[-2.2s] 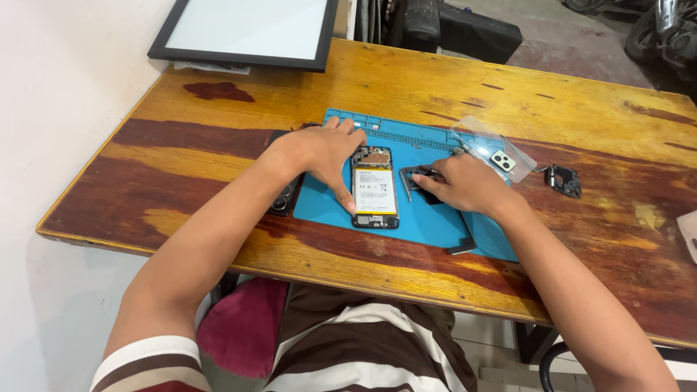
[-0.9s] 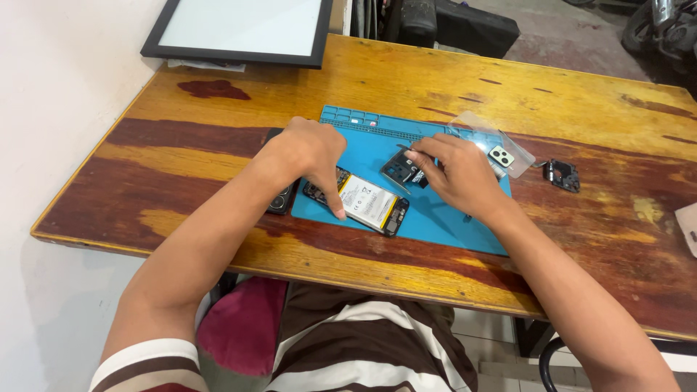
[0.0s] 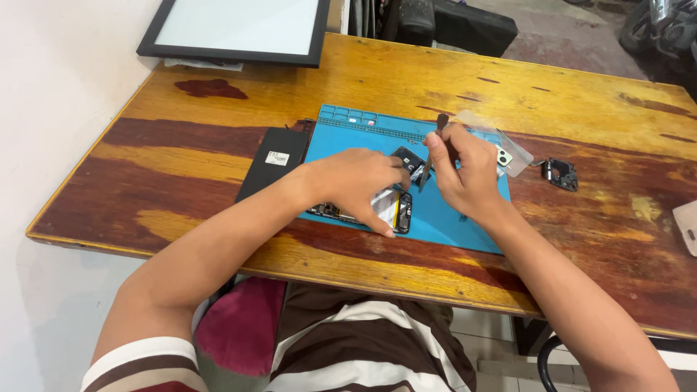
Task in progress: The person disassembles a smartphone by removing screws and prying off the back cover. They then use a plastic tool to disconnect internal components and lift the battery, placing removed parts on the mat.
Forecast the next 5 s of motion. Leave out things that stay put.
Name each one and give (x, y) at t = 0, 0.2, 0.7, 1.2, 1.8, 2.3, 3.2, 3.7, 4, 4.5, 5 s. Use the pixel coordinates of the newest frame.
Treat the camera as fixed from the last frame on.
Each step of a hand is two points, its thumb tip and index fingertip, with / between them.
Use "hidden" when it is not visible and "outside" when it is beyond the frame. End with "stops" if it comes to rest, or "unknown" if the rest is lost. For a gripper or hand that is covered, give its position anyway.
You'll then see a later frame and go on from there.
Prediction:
flat silver pry tool: (431, 155) (426, 162) (421, 179) (420, 182) (411, 167) (408, 169) (405, 173) (404, 167) (409, 161) (418, 157) (436, 116)
left hand: (387, 237)/(403, 187) (385, 221)/(393, 167) (382, 227)/(392, 173) (383, 228)/(392, 174) (383, 225)/(394, 174) (383, 224)/(392, 174) (383, 224)/(389, 181) (383, 225)/(394, 175) (376, 227)/(386, 176) (356, 220)/(355, 168) (373, 226)/(383, 175)
right hand: (428, 136)/(436, 148) (426, 142)/(435, 142) (432, 154)/(433, 131) (425, 161)/(431, 136) (403, 170)/(406, 159) (396, 181)/(394, 177) (392, 190)/(395, 187) (400, 177)/(413, 179) (408, 164)/(412, 166) (407, 164)/(413, 167) (429, 147)/(421, 116)

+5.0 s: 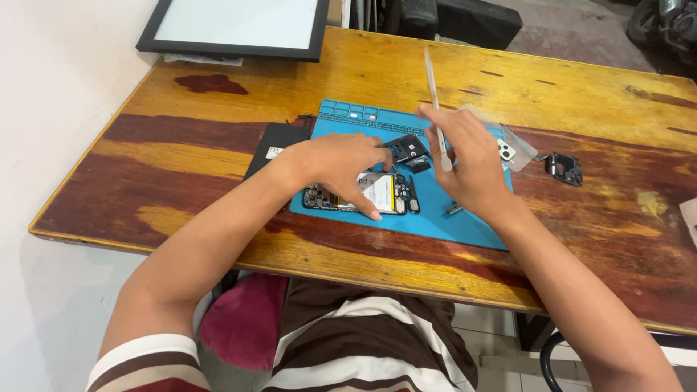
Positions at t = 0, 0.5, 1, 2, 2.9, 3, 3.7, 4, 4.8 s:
opened smartphone with white battery: (355, 194) (353, 193) (353, 193) (353, 193) (353, 193) (353, 193) (333, 204) (339, 191) (342, 188)
flat silver pry tool: (437, 109) (421, 129) (432, 180) (432, 182) (432, 173) (431, 170) (425, 170) (419, 179) (405, 187)
left hand: (373, 221)/(383, 169) (371, 220)/(380, 169) (370, 221)/(380, 170) (371, 221)/(381, 170) (372, 217)/(390, 176) (367, 215)/(382, 167) (368, 200)/(346, 119) (367, 173)/(337, 103) (316, 217)/(350, 146)
right hand: (430, 141)/(421, 110) (425, 137)/(429, 130) (433, 182)/(439, 186) (432, 185)/(438, 188) (435, 180)/(443, 181) (435, 177)/(444, 179) (428, 177)/(438, 177) (424, 185)/(427, 180) (410, 192)/(412, 191)

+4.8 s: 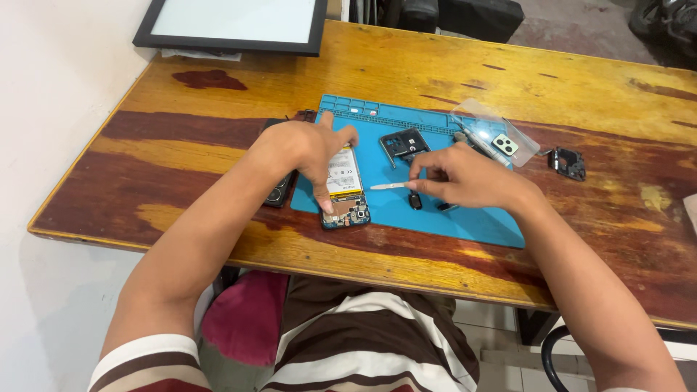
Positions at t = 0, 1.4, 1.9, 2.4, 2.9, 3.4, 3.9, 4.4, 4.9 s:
opened smartphone with white battery: (343, 185) (358, 182) (366, 180) (364, 180) (360, 186) (355, 187) (356, 190) stops
flat silver pry tool: (407, 184) (477, 125) hidden hidden hidden (417, 174) (418, 185) stops
left hand: (317, 214)/(351, 142) (324, 206)/(371, 147) (345, 208)/(358, 151) (343, 208)/(354, 149) (341, 215)/(345, 157) (346, 215)/(361, 167) (367, 219)/(364, 166) (364, 228)/(360, 167) (365, 228)/(381, 175)
right hand: (412, 189)/(414, 188) (471, 130)/(487, 131) (513, 114)/(527, 117) (501, 109)/(508, 115) (499, 108)/(514, 101) (425, 177)/(420, 173) (418, 192)/(415, 187) stops

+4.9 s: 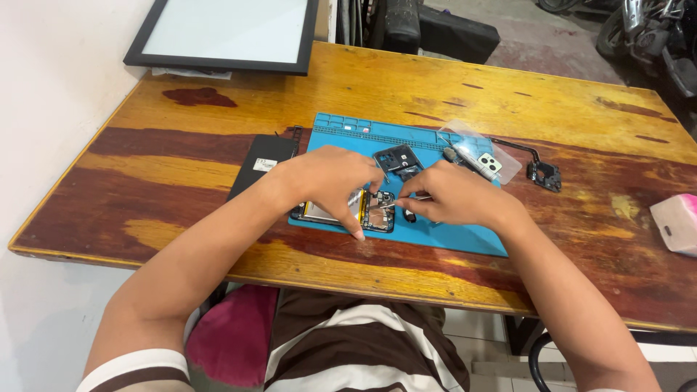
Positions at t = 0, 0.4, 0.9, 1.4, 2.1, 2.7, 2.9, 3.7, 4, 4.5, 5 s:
flat silver pry tool: (401, 203) (401, 206) (399, 206) (399, 208) (400, 201) (403, 206) (403, 209) (404, 210) (396, 217) (402, 213) (402, 214)
left hand: (355, 240)/(369, 190) (357, 241)/(369, 197) (358, 240)/(369, 201) (361, 241)/(369, 202) (359, 242)/(366, 202) (360, 241)/(364, 205) (359, 242)/(363, 205) (361, 242)/(360, 205) (360, 241)/(362, 203) (364, 244)/(364, 207) (360, 239)/(366, 219)
right hand: (403, 207)/(403, 204) (406, 210)/(412, 210) (402, 211)/(417, 213) (401, 213)/(419, 216) (403, 208)/(401, 202) (404, 213)/(408, 212) (399, 218)/(406, 216) (401, 218)/(410, 215) (396, 225)/(417, 222) (401, 222)/(405, 214) (400, 220)/(413, 216)

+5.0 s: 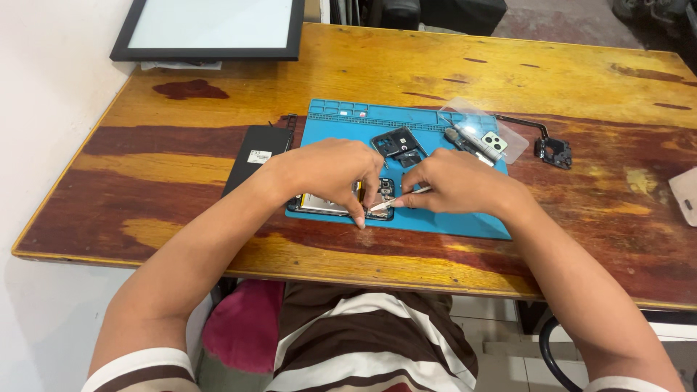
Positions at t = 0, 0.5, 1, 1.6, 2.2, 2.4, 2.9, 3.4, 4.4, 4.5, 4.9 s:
flat silver pry tool: (399, 199) (400, 191) (396, 191) (394, 190) (397, 199) (396, 199) (397, 199) (422, 159) (461, 155) (460, 152) (434, 164)
black cleaning brush: (458, 143) (458, 143) (458, 143) (458, 143) (458, 143) (458, 143) (458, 143) (458, 143) (458, 143) (462, 174) (446, 186)
left hand: (356, 228)/(362, 207) (358, 226)/(358, 196) (355, 221)/(369, 191) (355, 219)/(359, 192) (356, 209)/(359, 195) (354, 215)/(369, 202) (360, 231)/(369, 208) (358, 238)/(362, 208) (339, 224)/(342, 205) stops
right hand: (397, 206)/(411, 201) (398, 196)/(411, 192) (397, 196)/(408, 196) (395, 196)/(410, 197) (393, 207)/(405, 204) (393, 206)/(408, 204) (393, 206)/(409, 203) (418, 167)/(434, 169) (473, 176)/(480, 166) (473, 174)/(477, 161) (450, 187)/(434, 166)

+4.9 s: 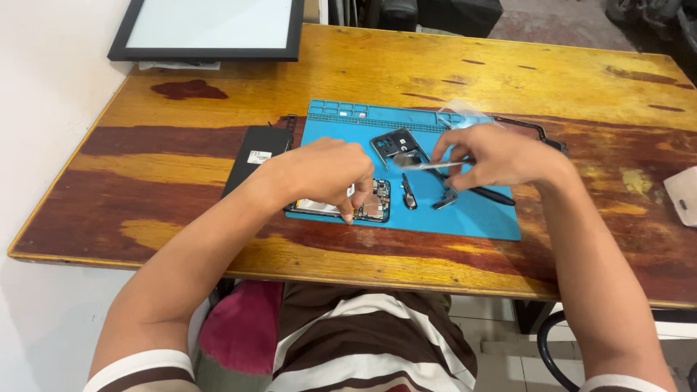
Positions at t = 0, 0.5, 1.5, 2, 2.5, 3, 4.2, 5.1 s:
flat silver pry tool: (438, 164) (411, 201) (402, 185) (401, 174) (407, 180) (400, 169) (410, 174) (402, 179)
black cleaning brush: (466, 183) (429, 194) (418, 184) (420, 173) (423, 176) (421, 168) (425, 172) (424, 177)
left hand: (345, 222)/(346, 205) (349, 222)/(352, 205) (355, 231)/(352, 206) (350, 216)/(344, 193) stops
right hand: (454, 187)/(439, 166) (412, 214)/(402, 205) (405, 193)/(403, 183) (409, 180)/(401, 170) (406, 193)/(407, 180) (403, 182)/(408, 170) (408, 188)/(418, 175) (401, 192)/(412, 184)

